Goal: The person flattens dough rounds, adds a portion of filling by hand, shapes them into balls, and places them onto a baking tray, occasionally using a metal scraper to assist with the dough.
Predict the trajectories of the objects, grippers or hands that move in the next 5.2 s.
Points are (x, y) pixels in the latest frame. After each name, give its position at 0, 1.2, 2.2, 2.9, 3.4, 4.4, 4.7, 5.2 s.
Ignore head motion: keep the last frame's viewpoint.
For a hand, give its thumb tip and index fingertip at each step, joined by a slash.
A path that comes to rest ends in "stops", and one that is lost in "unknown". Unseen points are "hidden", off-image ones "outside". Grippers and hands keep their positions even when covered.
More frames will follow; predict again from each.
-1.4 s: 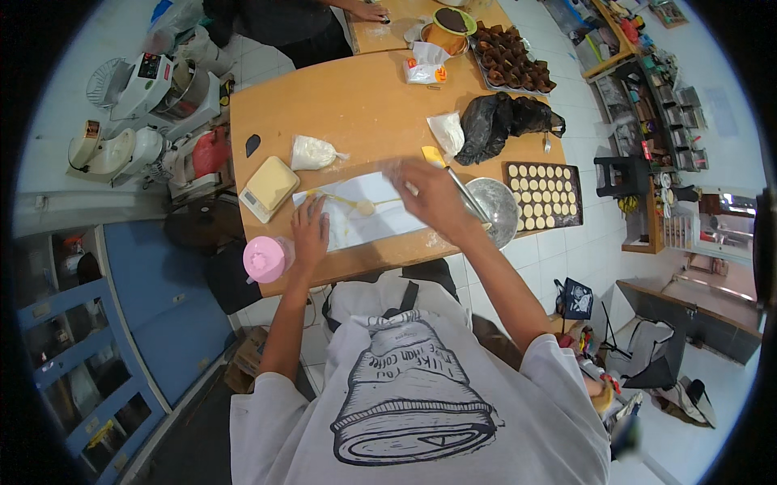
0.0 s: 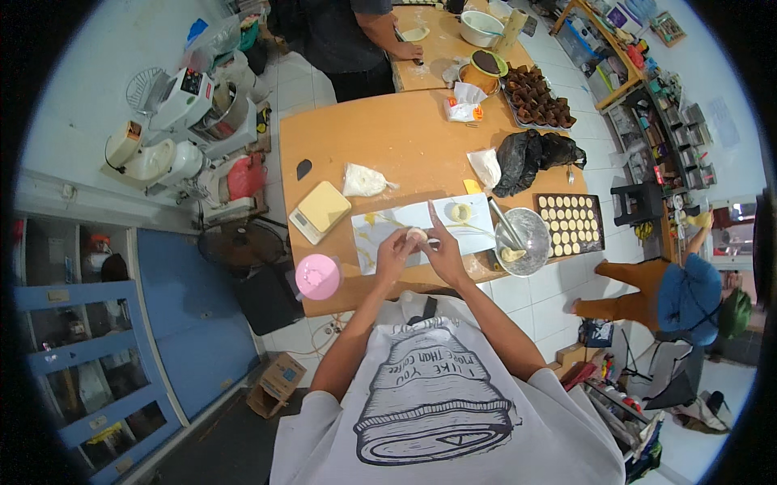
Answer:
left hand: (414, 236)/(417, 231) (400, 243)/(403, 242) (419, 251)/(426, 245) (379, 231)/(369, 211) stops
right hand: (418, 240)/(426, 212) (422, 240)/(423, 235) (419, 216)/(417, 230) (427, 248)/(415, 250) (422, 202)/(425, 165) (412, 248)/(407, 225) (378, 128)/(391, 78) (383, 210)/(387, 187)

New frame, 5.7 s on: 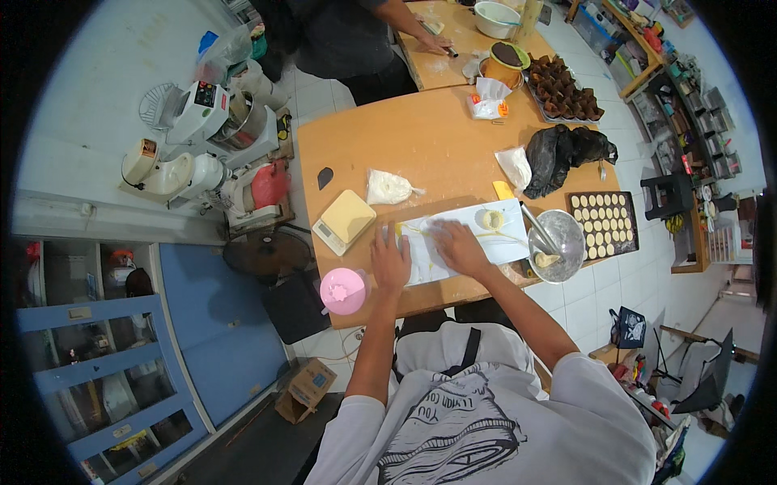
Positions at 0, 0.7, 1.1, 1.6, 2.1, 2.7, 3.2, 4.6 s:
small pale dough round: hidden (448, 255) (441, 240) (446, 245) hidden hidden (453, 244) hidden
right hand: (443, 240)/(437, 226) (448, 266)/(445, 253) (442, 241)/(443, 232) (417, 179)/(421, 151) (416, 229)/(417, 205) (445, 216)/(444, 233) (458, 252)/(452, 239) (415, 211)/(421, 187)

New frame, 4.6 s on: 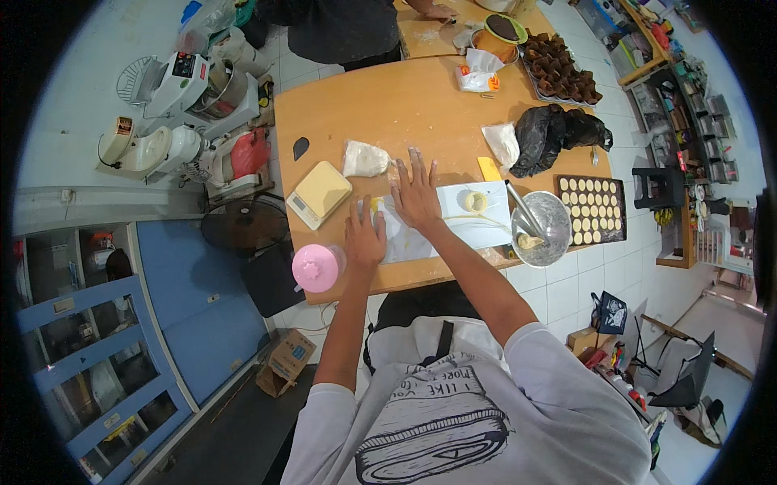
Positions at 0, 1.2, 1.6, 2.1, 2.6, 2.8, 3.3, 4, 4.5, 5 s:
small pale dough round: hidden (425, 218) hidden hidden hidden hidden hidden (422, 226) (403, 230) (403, 226)
left hand: (381, 214)/(367, 195) (420, 220)/(414, 211) (401, 217)/(401, 210) (397, 225)/(385, 200) (413, 233)/(405, 206) (424, 236)/(421, 210) (421, 215)/(421, 208) (425, 229)/(419, 215) (403, 239)/(399, 222) (404, 224)/(400, 204)
right hand: (393, 184)/(400, 159) (434, 214)/(428, 205) (442, 216)/(436, 209) (399, 208)/(398, 183) (408, 194)/(419, 172) (424, 207)/(429, 189) (469, 205)/(462, 192) (520, 212)/(514, 204) (451, 181)/(444, 170) (389, 166)/(383, 160)

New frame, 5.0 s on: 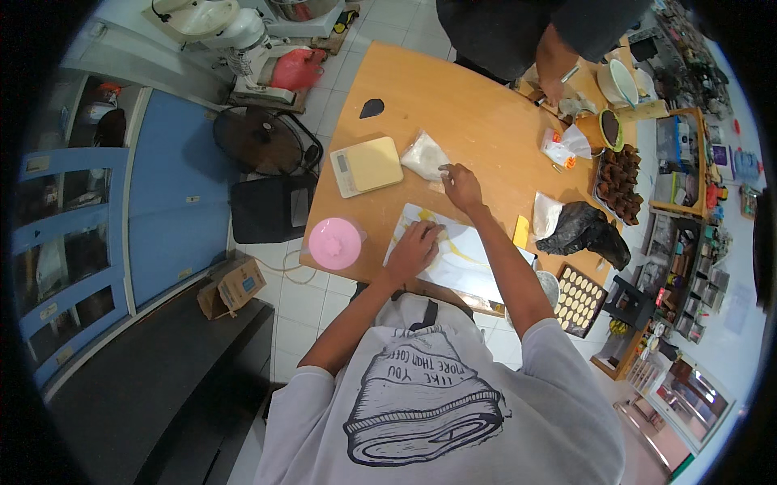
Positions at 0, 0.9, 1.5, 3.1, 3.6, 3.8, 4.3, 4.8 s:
small pale dough round: (434, 245) (439, 240) (426, 237) (413, 242) (415, 242) (416, 244) (420, 249) (418, 254)
left hand: (435, 244)/(443, 226) (437, 244)/(438, 230) (425, 237)/(424, 230) (412, 243)/(409, 234) (411, 245)/(409, 235) (410, 244)/(410, 233) (417, 253)/(415, 238) (416, 259)/(414, 244)
right hand: (444, 177)/(441, 168) (449, 180)/(453, 175) (506, 278)/(515, 276) (525, 318)/(531, 318) (511, 311)/(532, 299) (505, 247)/(510, 236) (438, 170)/(439, 164) (446, 181)/(442, 168)

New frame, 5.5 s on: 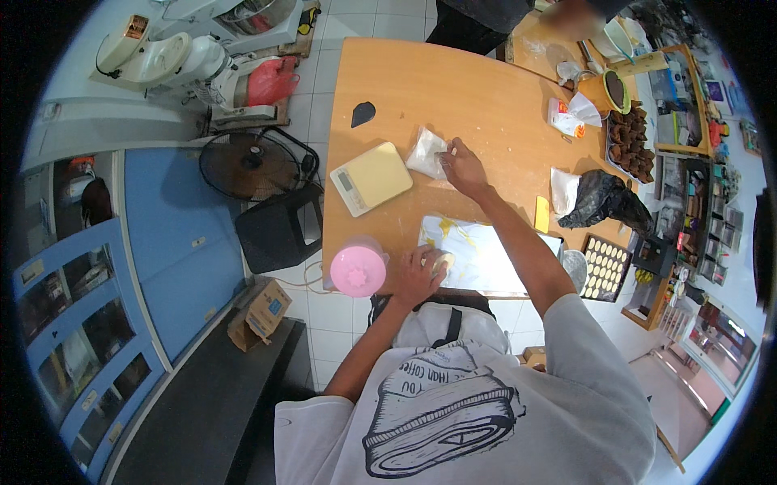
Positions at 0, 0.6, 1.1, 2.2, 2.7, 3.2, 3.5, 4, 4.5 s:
small pale dough round: (446, 261) (448, 261) (439, 255) (437, 253) (459, 246) (470, 256) (477, 265) (489, 265) (491, 260)
left hand: (443, 266)/(438, 252) (443, 266)/(438, 252) (440, 258)/(437, 245) (439, 261)/(431, 244) (456, 249)/(458, 241) (458, 246)/(469, 248) (468, 262)/(478, 257) (475, 256)/(487, 257) (476, 248)/(487, 251)
right hand: (445, 163)/(441, 158) (450, 159)/(449, 157) (584, 282)/(592, 281) (579, 358)/(594, 359) (574, 355)/(584, 354) (579, 356)/(592, 355) (574, 362)/(586, 362) (543, 331)/(550, 327) (499, 270)/(498, 264)

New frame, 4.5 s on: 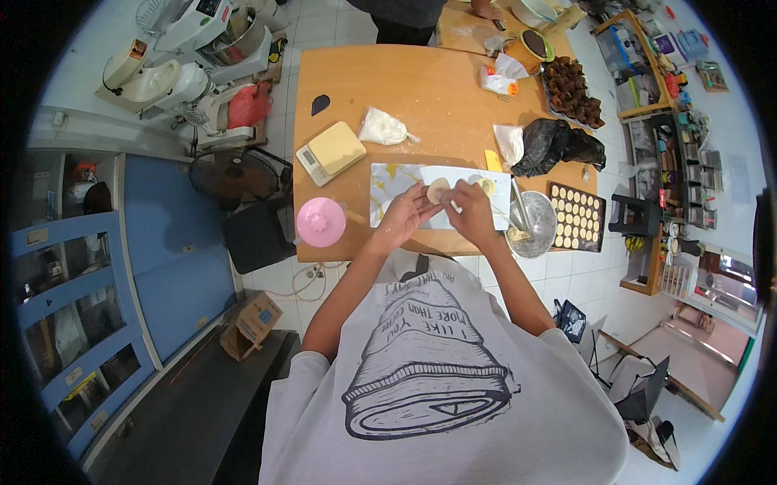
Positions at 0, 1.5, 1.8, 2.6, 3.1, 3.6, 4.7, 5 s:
left hand: (421, 180)/(436, 188) (423, 186)/(440, 192) (420, 188)/(440, 192) (393, 202)/(402, 202) (394, 207)/(403, 204) (380, 221)/(387, 217) (412, 199)/(414, 195) (408, 198)/(410, 193)
right hand: (447, 197)/(444, 190) (446, 221)/(442, 199) (445, 223)/(442, 200) (450, 210)/(454, 196) (445, 212)/(440, 196) (434, 228)/(425, 201) (447, 213)/(454, 195) (450, 214)/(453, 202)

